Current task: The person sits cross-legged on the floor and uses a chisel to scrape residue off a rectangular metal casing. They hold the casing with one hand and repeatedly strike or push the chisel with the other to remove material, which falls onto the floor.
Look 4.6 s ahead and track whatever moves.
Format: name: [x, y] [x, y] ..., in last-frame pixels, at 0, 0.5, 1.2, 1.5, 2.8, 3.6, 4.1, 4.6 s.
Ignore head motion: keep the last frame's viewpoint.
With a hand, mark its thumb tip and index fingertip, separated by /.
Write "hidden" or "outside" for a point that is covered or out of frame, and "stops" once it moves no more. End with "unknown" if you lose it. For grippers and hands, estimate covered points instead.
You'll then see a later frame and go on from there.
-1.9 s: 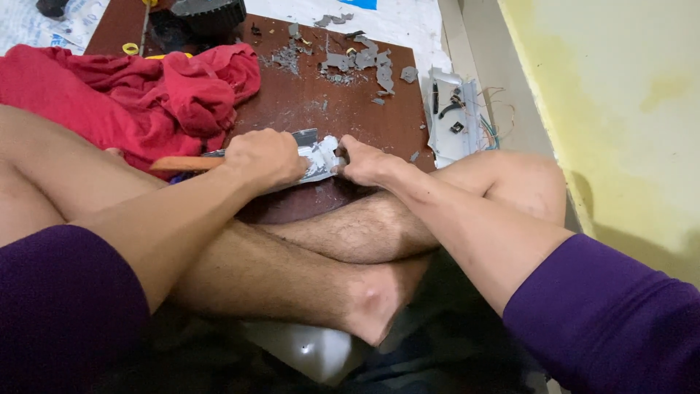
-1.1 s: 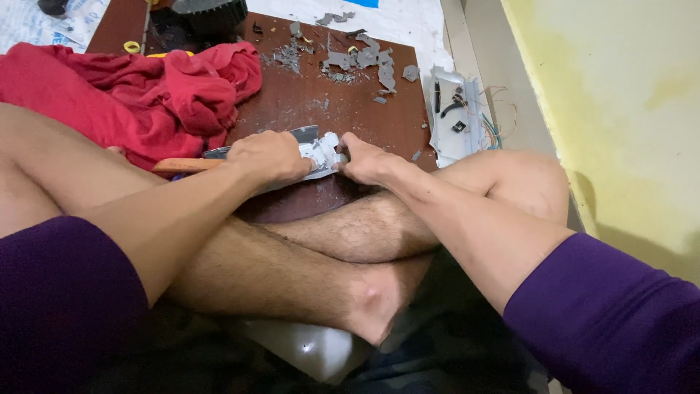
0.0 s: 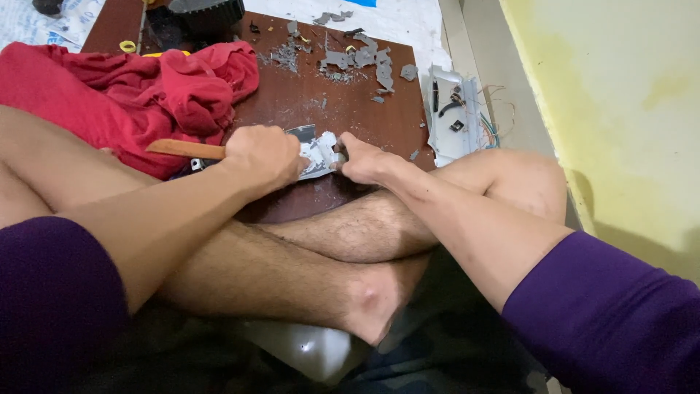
wooden-handled knife: [224, 153] [222, 156] [215, 166] [215, 169] [204, 164] [200, 163] [198, 166] [213, 167]
left hand: [297, 164]/[276, 162] [296, 159]/[274, 159] [293, 167]/[284, 171] [290, 163]/[283, 168] [274, 169]/[269, 174] [274, 174]/[270, 179] [276, 177]/[271, 182] [285, 178]/[284, 181]
right hand: [330, 165]/[336, 153] [329, 164]/[336, 153] [332, 163]/[337, 151] [336, 162]/[336, 138] [319, 196]/[320, 143] stops

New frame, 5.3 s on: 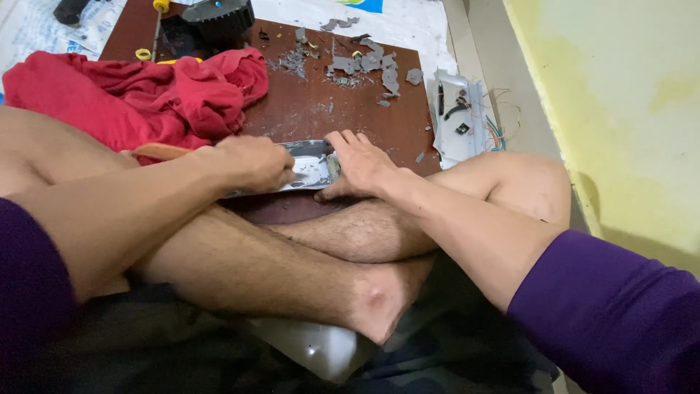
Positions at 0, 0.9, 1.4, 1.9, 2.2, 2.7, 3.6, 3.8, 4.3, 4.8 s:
left hand: [292, 175]/[284, 177] [282, 181]/[283, 186] [279, 183]/[277, 188] [282, 185]/[279, 190] [283, 180]/[278, 182] [280, 167]/[276, 168] [275, 169]/[271, 173] [274, 172]/[270, 175] [274, 169]/[267, 170] [280, 177]/[274, 179]
right hand: [325, 196]/[327, 141] [325, 197]/[327, 142] [325, 199]/[327, 144] [324, 198]/[326, 142] [323, 198]/[328, 142] [306, 198]/[324, 123] [321, 195]/[322, 140] stops

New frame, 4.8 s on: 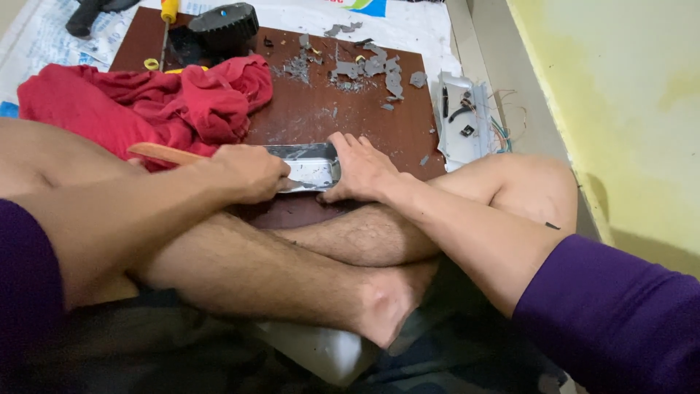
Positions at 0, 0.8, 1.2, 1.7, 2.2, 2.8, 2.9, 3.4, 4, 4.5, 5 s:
rectangular metal casing: [284, 170] [287, 168] [287, 169] [286, 169] [289, 173] [292, 176] [288, 175] [290, 177] [296, 170] [310, 160] [334, 167]
wooden-handled knife: [214, 165] [210, 157] [211, 156] [217, 165] [222, 171] [227, 173] [225, 170] [221, 168] [218, 171] [235, 157] [233, 156]
left hand: [285, 183]/[280, 184] [278, 169]/[275, 172] [279, 178]/[274, 179] [285, 177]/[280, 182] [293, 183]/[291, 189] [299, 191]/[294, 196] [294, 187]/[290, 191] [290, 190]/[288, 192] [290, 178]/[283, 180] [297, 149]/[297, 150] [292, 140]/[292, 140]
right hand: [329, 198]/[332, 145] [328, 197]/[334, 147] [329, 199]/[334, 147] [328, 199]/[332, 146] [332, 202]/[335, 149] [335, 204]/[334, 149] [334, 202]/[334, 148] [333, 205]/[333, 151] [335, 187]/[332, 127] [315, 171]/[323, 191] [344, 161]/[343, 143]

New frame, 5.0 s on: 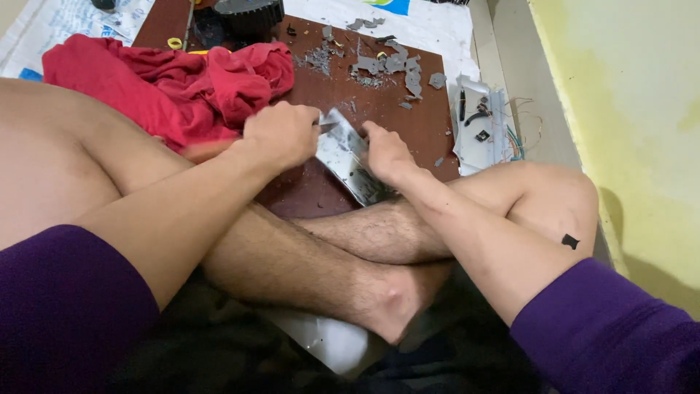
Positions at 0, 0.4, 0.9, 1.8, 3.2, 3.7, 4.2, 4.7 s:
wooden-handled knife: [258, 140] [259, 119] [259, 114] [278, 151] stops
left hand: [313, 128]/[313, 128] [292, 126]/[289, 130] [295, 130]/[287, 130] [279, 96]/[279, 93] [259, 143]/[223, 129] [335, 189]/[340, 180] [357, 188]/[364, 198] [360, 170]/[362, 184]
right hand: [362, 154]/[361, 135] [347, 169]/[360, 144] [346, 170]/[360, 146] [365, 169]/[378, 156] [362, 168]/[376, 170] [356, 172]/[374, 171] [372, 173]/[374, 176] [373, 172]/[373, 174]

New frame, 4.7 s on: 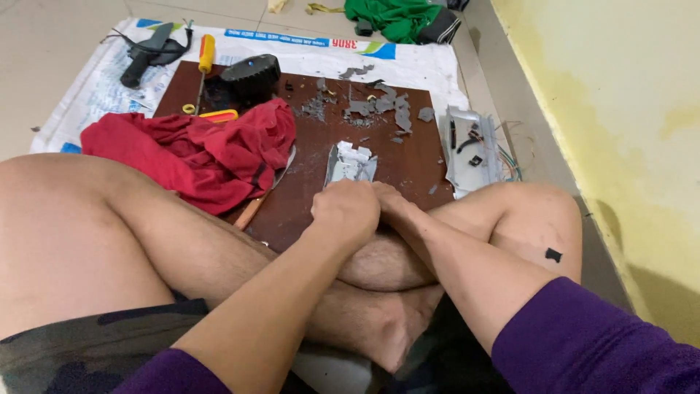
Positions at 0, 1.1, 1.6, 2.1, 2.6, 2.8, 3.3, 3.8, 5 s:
thin metal chisel: hidden [358, 180] [353, 178] [351, 163] [348, 180] [349, 180] [349, 177] stops
left hand: [350, 196]/[355, 209] [355, 201]/[351, 190] [347, 202]/[350, 198] [350, 180]/[342, 183] [340, 190]/[345, 185] [341, 190]/[344, 185] [347, 185]/[344, 195] [350, 205]/[348, 199] [349, 192]/[346, 190]
right hand: [371, 195]/[372, 197] [376, 191]/[377, 197] [355, 199]/[370, 194] [354, 191]/[372, 196] [354, 196]/[373, 196] [364, 184]/[375, 188] [362, 191]/[372, 192] [374, 188]/[377, 190] [359, 193]/[370, 194]

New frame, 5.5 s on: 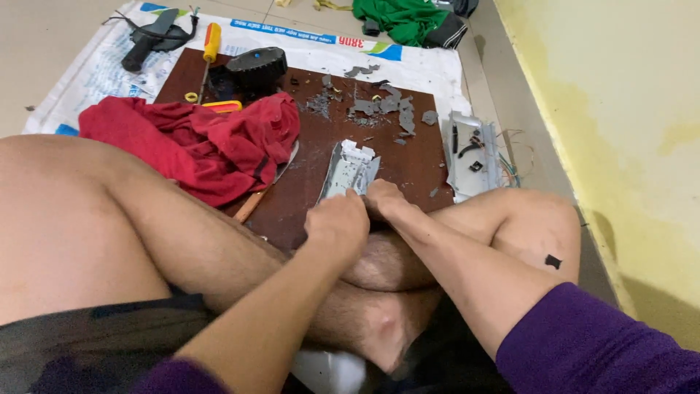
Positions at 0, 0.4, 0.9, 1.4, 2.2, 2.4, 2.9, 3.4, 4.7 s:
thin metal chisel: [353, 185] [351, 181] [355, 180] [359, 179] [360, 181] [357, 181] [355, 175] [352, 179] [329, 185]
left hand: [349, 206]/[345, 203] [344, 200]/[342, 196] [348, 200]/[348, 189] [350, 198]/[351, 207] [350, 204]/[353, 195] [355, 206]/[357, 202] [346, 194]/[349, 197] [344, 192]/[341, 196] [325, 206]/[326, 197]
right hand: [363, 198]/[374, 200] [361, 198]/[371, 203] [366, 197]/[372, 201] [366, 196]/[372, 201] [365, 198]/[377, 198] [366, 197]/[371, 199] [359, 202]/[368, 201] [360, 195]/[370, 199] [368, 186]/[376, 172]

